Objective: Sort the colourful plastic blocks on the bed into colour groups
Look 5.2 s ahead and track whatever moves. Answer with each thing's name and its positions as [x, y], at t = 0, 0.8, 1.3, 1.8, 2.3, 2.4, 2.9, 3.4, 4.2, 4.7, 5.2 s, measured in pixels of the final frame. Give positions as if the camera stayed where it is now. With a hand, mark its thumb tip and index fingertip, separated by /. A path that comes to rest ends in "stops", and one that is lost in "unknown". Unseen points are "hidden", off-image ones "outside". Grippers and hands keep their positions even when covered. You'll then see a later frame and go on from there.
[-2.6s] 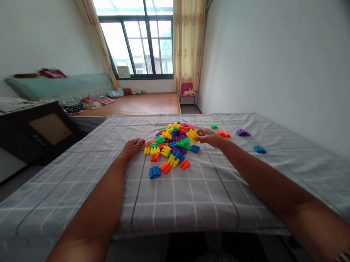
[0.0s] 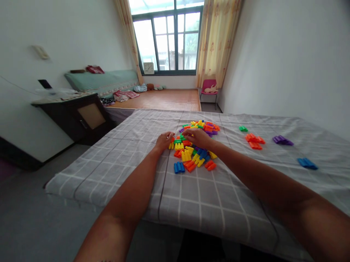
yellow plastic block: [179, 146] [187, 144] [231, 137] [255, 156] [254, 156] [255, 156] [259, 157] stops
yellow plastic block: hidden hidden hidden hidden hidden hidden [203, 123] [202, 124] [270, 158] stops
right hand: [185, 138]/[182, 136] [192, 146]/[191, 143] [235, 138]/[234, 136] [258, 155]/[260, 156] [257, 162]/[252, 154] [258, 163]/[253, 154] [226, 138]/[222, 135] [199, 129]/[199, 124] [271, 163]/[265, 154] [271, 164]/[262, 152] [238, 145]/[230, 139]

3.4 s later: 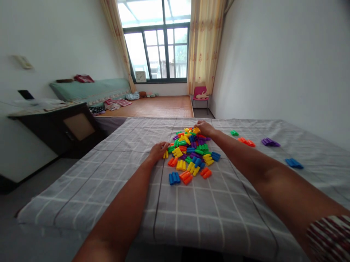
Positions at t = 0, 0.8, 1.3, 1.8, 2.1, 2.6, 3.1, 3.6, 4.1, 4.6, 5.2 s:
yellow plastic block: [196, 131] [261, 161] stops
orange plastic block: hidden [213, 147] [213, 147] [213, 147] [211, 147] [264, 146] [252, 140] [247, 141] stops
orange plastic block: hidden hidden hidden hidden hidden hidden hidden hidden [212, 132] [201, 130] [209, 145]
left hand: [169, 144]/[171, 147] [168, 143]/[168, 144] [167, 143]/[169, 145] [167, 144]/[169, 145] [167, 143]/[169, 145] [167, 142]/[168, 142] [155, 153]/[150, 146] [152, 154]/[148, 150] [155, 156]/[153, 155] [153, 146]/[156, 146] [152, 145]/[155, 145]
right hand: [193, 136]/[192, 131] [263, 166]/[257, 157] [264, 167]/[254, 156] [231, 150]/[224, 144] [214, 148]/[210, 148] [262, 147]/[263, 145] [257, 140]/[259, 141] [249, 137]/[252, 139] [221, 134]/[217, 133] [201, 130]/[201, 128] [214, 147]/[211, 144]

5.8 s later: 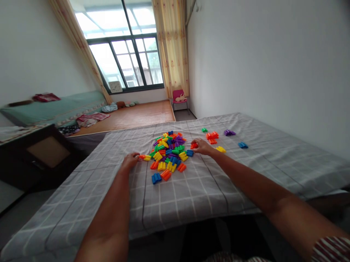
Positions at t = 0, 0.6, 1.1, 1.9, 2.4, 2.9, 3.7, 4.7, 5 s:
orange plastic block: [194, 146] [199, 148] hidden hidden [214, 135] stops
purple plastic block: hidden hidden hidden hidden hidden [176, 141] [183, 141] stops
left hand: [139, 156]/[140, 154] [142, 151]/[143, 154] [143, 151]/[144, 154] stops
right hand: [194, 150]/[192, 145] [199, 151]/[200, 146] unknown

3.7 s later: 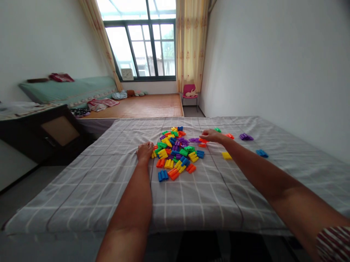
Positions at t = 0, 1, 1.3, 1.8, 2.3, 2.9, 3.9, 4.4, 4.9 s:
orange plastic block: [203, 144] [200, 142] [201, 141] [203, 144] [214, 148] [218, 134] [216, 137] stops
green plastic block: [190, 149] [190, 149] [190, 149] [190, 149] [190, 149] [190, 149] [187, 151] [187, 150] [206, 129]
blue plastic block: [200, 154] [200, 154] [202, 151] [202, 149] stops
right hand: [201, 137]/[204, 139] [196, 148]/[195, 143] [198, 145]/[197, 141] [197, 148]/[199, 143] [211, 149]/[211, 145] [214, 137]/[218, 134] [189, 154]/[183, 147] [190, 153]/[186, 148] [207, 132]/[208, 131]

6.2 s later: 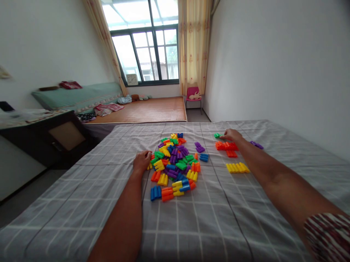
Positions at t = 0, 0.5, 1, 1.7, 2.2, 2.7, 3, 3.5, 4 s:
green plastic block: [189, 158] [189, 158] [189, 158] [190, 160] [191, 156] [192, 158] [193, 157] [226, 133] [230, 135]
right hand: [220, 138]/[225, 138] [225, 140]/[225, 136] [201, 148]/[199, 144] [190, 159]/[187, 156] [193, 153]/[190, 151] [195, 161]/[193, 155] [195, 159]/[194, 155] [221, 132]/[223, 133] [230, 137]/[230, 133]

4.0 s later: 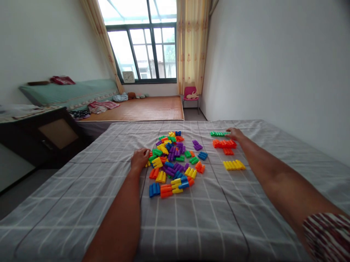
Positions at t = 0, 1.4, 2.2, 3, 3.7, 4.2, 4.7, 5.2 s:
green plastic block: hidden [173, 141] [195, 133] [209, 130] [215, 132] stops
green plastic block: hidden hidden hidden hidden [172, 144] [217, 128] [221, 132] [219, 133]
right hand: [227, 136]/[227, 132] [170, 142]/[170, 142] [196, 135]/[196, 133] [205, 130]/[205, 130] [173, 142]/[171, 138] [215, 130]/[216, 128] [221, 134]/[221, 133] [175, 136]/[172, 134]

